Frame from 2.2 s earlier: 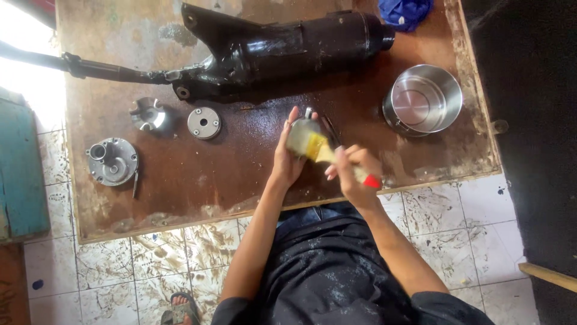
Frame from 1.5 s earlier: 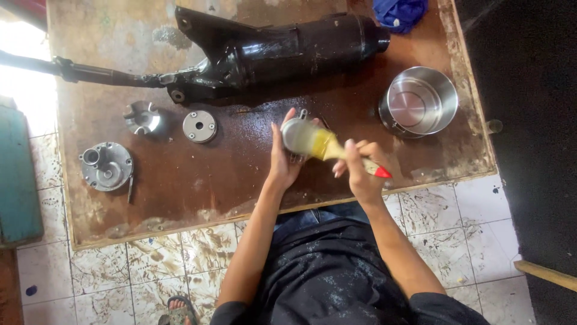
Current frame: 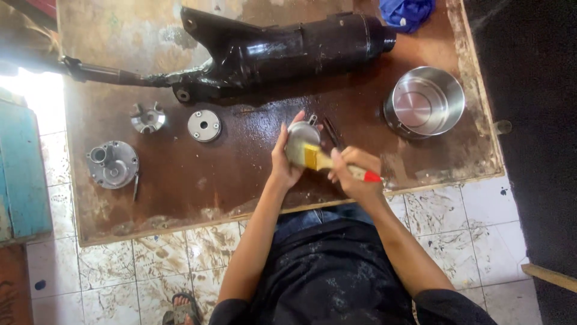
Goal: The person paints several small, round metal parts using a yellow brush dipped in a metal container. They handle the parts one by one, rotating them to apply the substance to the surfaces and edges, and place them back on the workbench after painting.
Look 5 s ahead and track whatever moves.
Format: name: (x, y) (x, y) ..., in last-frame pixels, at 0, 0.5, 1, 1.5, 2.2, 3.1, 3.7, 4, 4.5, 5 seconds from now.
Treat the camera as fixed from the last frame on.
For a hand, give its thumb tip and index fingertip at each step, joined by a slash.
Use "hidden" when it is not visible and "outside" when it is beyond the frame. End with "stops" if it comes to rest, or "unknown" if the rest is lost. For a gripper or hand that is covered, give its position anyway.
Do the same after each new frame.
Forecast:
yellow paintbrush with red tip: (332, 163) (327, 167) (340, 147) (351, 141) (327, 164) (356, 143) (343, 150) (338, 164) (355, 155) (416, 136)
left hand: (283, 124)/(302, 112) (277, 124)/(299, 111) (290, 128)/(302, 108) (296, 130)/(302, 109) (285, 126)/(295, 108) (283, 123)/(301, 109) (284, 124)/(305, 113) (282, 124)/(304, 114) (277, 125)/(302, 120) (275, 121)/(305, 115)
right hand: (334, 154)/(336, 166) (328, 160)/(330, 171) (343, 144)/(347, 154) (361, 135)/(363, 146) (330, 158)/(335, 170) (345, 137)/(350, 142) (340, 139)/(346, 145) (332, 156)/(341, 163) (353, 145)/(359, 153) (411, 124)/(420, 136)

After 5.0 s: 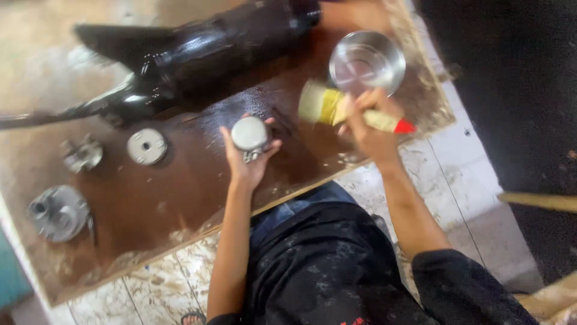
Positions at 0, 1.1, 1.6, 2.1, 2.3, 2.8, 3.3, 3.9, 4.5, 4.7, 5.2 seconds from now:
yellow paintbrush with red tip: (356, 112) (285, 150) (288, 133) (295, 139) (286, 158) (286, 159) (290, 156) (283, 152) (284, 146) (274, 167) (283, 153)
round metal housing with two tabs: (250, 135) (253, 135) (260, 139) (256, 135) (245, 136) (239, 140) (242, 140) (244, 140) (250, 140) (251, 142) (255, 142)
left hand: (219, 128)/(249, 114) (229, 128)/(245, 108) (242, 128)/(253, 115) (232, 127)/(247, 108) (221, 129)/(238, 111) (214, 132)/(233, 113) (219, 130)/(235, 114) (217, 130)/(240, 110) (213, 129)/(246, 107) (210, 135)/(244, 109) (224, 143)/(255, 115)
right hand: (348, 102)/(359, 111) (277, 137)/(285, 144) (282, 127)/(291, 133) (279, 137)/(286, 144) (278, 146)/(284, 154) (282, 144)/(290, 150) (284, 141)/(293, 146) (275, 140)/(283, 146) (272, 141)/(279, 146) (268, 153)/(277, 160) (276, 142)/(285, 150)

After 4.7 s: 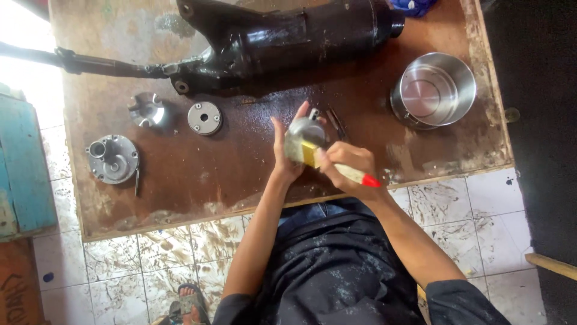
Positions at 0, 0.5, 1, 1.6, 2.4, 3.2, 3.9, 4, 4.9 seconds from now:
yellow paintbrush with red tip: (329, 162) (343, 151) (349, 146) (267, 164) (177, 172) (244, 126) (474, 101) (461, 101) (331, 157)
round metal housing with two tabs: (307, 135) (310, 135) (310, 138) (219, 167) (156, 186) (154, 195) stops
round metal disc with holes: (204, 118) (204, 118) (204, 118) (204, 118) (204, 118) (213, 121) (311, 132) (311, 131) (306, 133)
left hand: (270, 118)/(306, 102) (280, 129)/(314, 110) (287, 120)/(314, 112) (243, 164)/(229, 147) (186, 189)/(161, 170) (233, 126)/(212, 125) (294, 120)/(314, 108) (294, 117)/(313, 104) (289, 121)/(306, 106)
right hand: (327, 148)/(333, 157) (339, 139)/(345, 149) (341, 145)/(350, 153) (235, 150)/(251, 160) (143, 173)/(161, 172) (214, 110)/(230, 121) (470, 83)/(475, 104) (458, 86)/(462, 104) (330, 154)/(333, 162)

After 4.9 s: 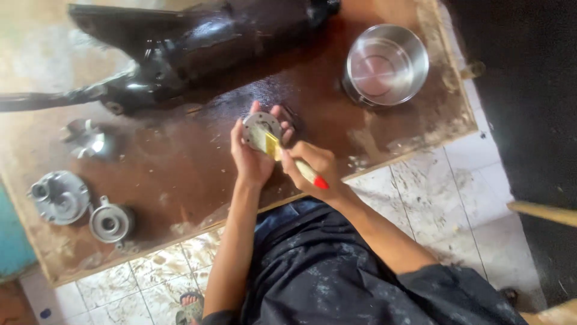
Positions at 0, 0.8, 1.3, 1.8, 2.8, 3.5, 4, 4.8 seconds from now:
yellow paintbrush with red tip: (287, 156) (288, 155) (290, 154) (286, 152) (300, 131) (294, 149) (280, 165) (285, 155)
right hand: (284, 153)/(289, 161) (282, 148)/(288, 156) (284, 146)/(293, 154) (280, 144)/(288, 151) (294, 118)/(299, 127) (286, 141)/(291, 153) (271, 160)/(278, 168) (277, 150)/(282, 160)

